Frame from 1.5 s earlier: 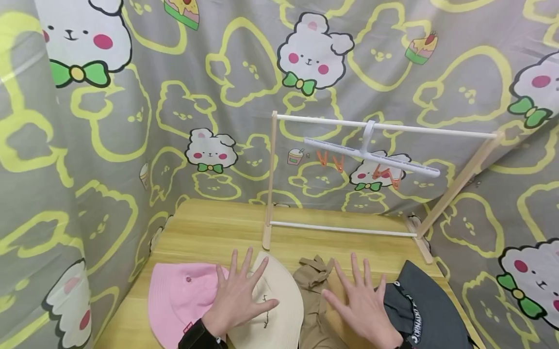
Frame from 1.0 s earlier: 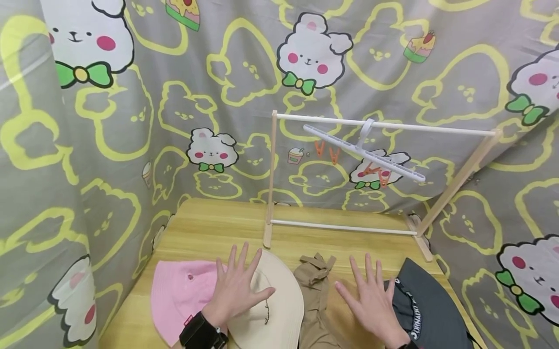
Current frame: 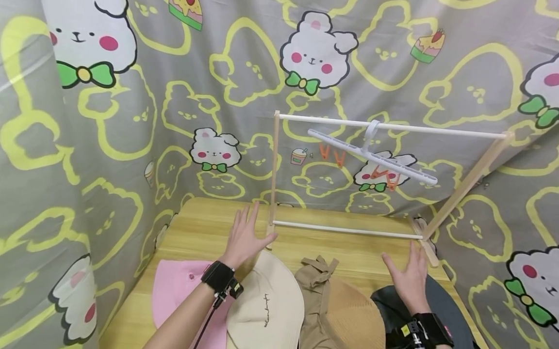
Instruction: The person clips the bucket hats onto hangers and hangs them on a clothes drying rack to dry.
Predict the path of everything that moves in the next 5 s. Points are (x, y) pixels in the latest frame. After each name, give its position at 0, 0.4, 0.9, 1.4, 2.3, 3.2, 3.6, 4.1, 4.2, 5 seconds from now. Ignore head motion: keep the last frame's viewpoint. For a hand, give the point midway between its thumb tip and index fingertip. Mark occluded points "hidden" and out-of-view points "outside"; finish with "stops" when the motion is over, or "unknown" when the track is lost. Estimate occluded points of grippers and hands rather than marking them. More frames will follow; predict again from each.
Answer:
wooden drying rack: (388, 126) (388, 126) (388, 126) (388, 126) (387, 127) (380, 127) (367, 127) (352, 124) (349, 124) (333, 122)
white hanger with orange clips: (366, 154) (366, 154) (366, 154) (366, 154) (362, 153) (356, 155) (346, 152) (329, 153) (327, 151) (314, 150)
left hand: (266, 218) (271, 203) (276, 182) (278, 173) (277, 177) (269, 179) (260, 178) (249, 177) (246, 177) (234, 173)
right hand: (404, 250) (423, 243) (441, 229) (446, 213) (460, 198) (457, 201) (446, 199) (434, 198) (429, 196) (416, 196)

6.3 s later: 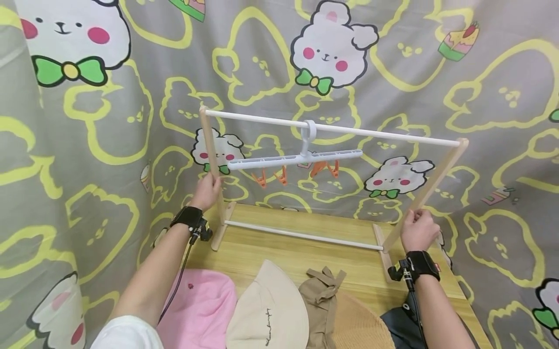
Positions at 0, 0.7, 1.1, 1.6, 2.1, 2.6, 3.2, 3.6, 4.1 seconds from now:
pink bucket hat: (198, 308) (198, 308) (198, 308) (198, 308) (198, 308) (188, 303) (187, 303) (186, 303) (188, 298)
left hand: (219, 178) (193, 211) (170, 265) (161, 295) (154, 305) (157, 306) (168, 292) (166, 286) (165, 281)
right hand: (418, 212) (350, 206) (270, 191) (254, 164) (247, 165) (249, 169) (250, 174) (252, 176) (255, 178)

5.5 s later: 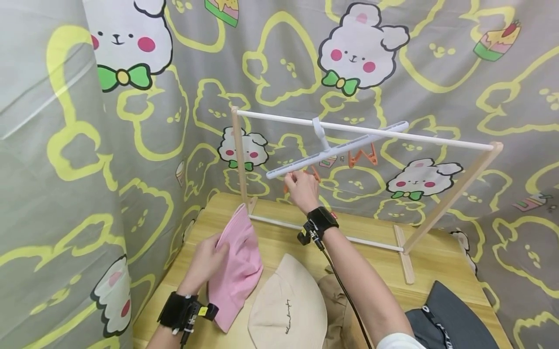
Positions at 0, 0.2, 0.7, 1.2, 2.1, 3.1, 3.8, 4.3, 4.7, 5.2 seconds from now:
white hanger with orange clips: (329, 153) (328, 154) (327, 154) (327, 154) (327, 153) (317, 154) (315, 147) stops
pink bucket hat: (236, 267) (240, 257) (251, 250) (266, 250) (277, 254) (267, 253) (270, 241) (282, 236) (290, 249) (290, 249)
left hand: (227, 243) (233, 238) (250, 214) (271, 209) (284, 206) (275, 204) (272, 205) (277, 204) (298, 187) (304, 171)
right hand: (288, 181) (287, 180) (286, 178) (286, 178) (287, 178) (276, 182) (276, 200) (290, 213) (308, 242) (306, 260)

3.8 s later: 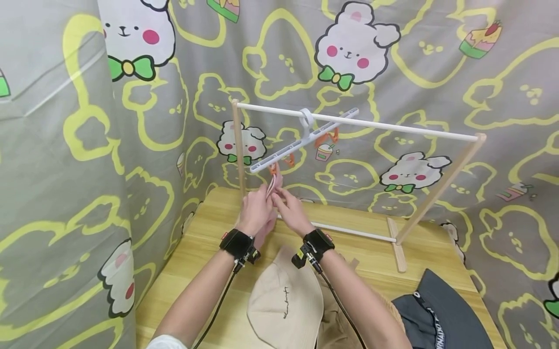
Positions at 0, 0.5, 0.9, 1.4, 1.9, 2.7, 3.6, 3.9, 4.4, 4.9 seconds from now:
pink bucket hat: (271, 213) (283, 205) (290, 205) stops
cream bucket hat: (286, 299) (286, 299) (286, 299) (286, 299) (286, 299) (283, 297) (289, 281) (295, 264) (304, 241) (306, 230)
left hand: (270, 195) (275, 194) (296, 177) (301, 163) (300, 157) (300, 160) stops
right hand: (274, 190) (287, 203) (304, 232) (303, 250) (300, 262) (295, 267) (301, 239) (306, 225) (313, 207) (312, 194)

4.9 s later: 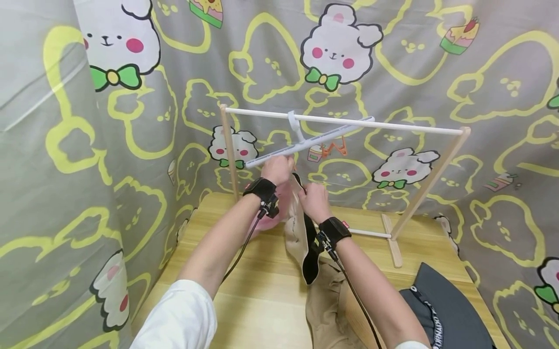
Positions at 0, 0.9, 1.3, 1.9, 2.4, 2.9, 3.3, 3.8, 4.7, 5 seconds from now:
cream bucket hat: (300, 231) (294, 225) (292, 224) (295, 220) (283, 219) (283, 210) (285, 184) stops
brown sun hat with bow: (337, 312) (337, 312) (337, 312) (337, 312) (337, 312) (337, 312) (337, 312) (337, 312) (337, 312) (359, 294)
left hand: (291, 163) (291, 164) (294, 165) (294, 165) (293, 169) (291, 167) (294, 174) (316, 174) (328, 140) (336, 142)
right hand: (306, 195) (299, 187) (297, 186) (300, 180) (295, 182) (283, 196) (291, 223) (332, 257) (341, 279) (342, 281)

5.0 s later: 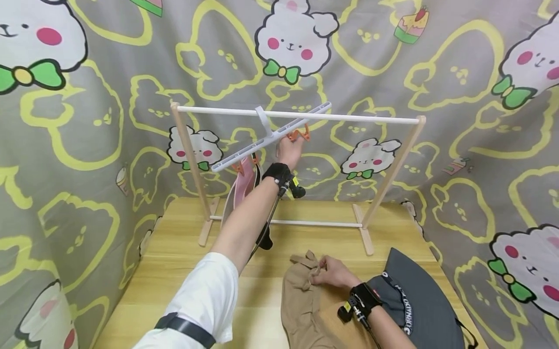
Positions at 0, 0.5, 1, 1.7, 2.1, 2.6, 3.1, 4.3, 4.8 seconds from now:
brown sun hat with bow: (321, 307) (321, 305) (322, 309) (320, 311) (321, 310) (317, 304) (306, 288) (283, 232) (277, 225)
left hand: (301, 137) (302, 141) (299, 149) (300, 150) (298, 151) (294, 156) (291, 159) (294, 163) (294, 163)
right hand: (317, 277) (312, 268) (311, 248) (305, 264) (314, 275) (320, 257) (318, 233) (307, 190) (306, 187)

